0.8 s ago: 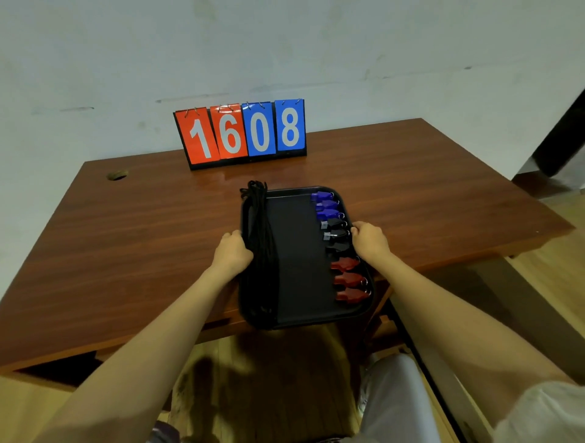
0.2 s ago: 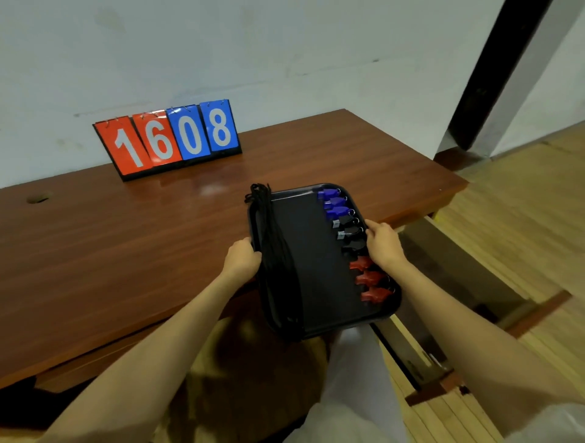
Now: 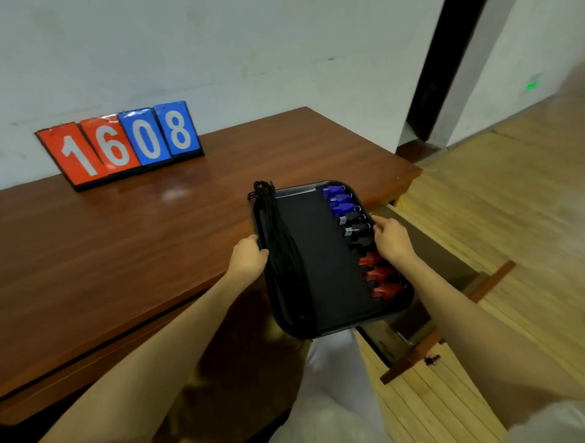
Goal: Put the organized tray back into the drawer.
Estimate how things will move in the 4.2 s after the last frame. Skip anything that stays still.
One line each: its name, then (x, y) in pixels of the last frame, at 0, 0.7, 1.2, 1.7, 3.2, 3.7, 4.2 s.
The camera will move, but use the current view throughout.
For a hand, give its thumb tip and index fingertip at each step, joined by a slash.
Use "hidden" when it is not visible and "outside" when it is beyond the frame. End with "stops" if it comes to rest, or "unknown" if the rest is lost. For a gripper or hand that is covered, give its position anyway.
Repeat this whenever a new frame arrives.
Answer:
black tray holding cords and colored clips: (329, 257) (427, 300) (431, 303) (411, 287) (378, 274) (372, 280) (371, 279)
left hand: (263, 248)/(258, 235) (383, 300)/(358, 268) (394, 308)/(375, 283) (385, 293)/(356, 266) (354, 275)/(341, 262) (359, 290)/(344, 286) (360, 284)/(356, 284)
right hand: (379, 224)/(371, 216) (491, 267)/(474, 256) (493, 271)/(476, 258) (468, 258)/(453, 248) (425, 251)/(416, 239) (417, 259)/(408, 250) (413, 258)/(405, 250)

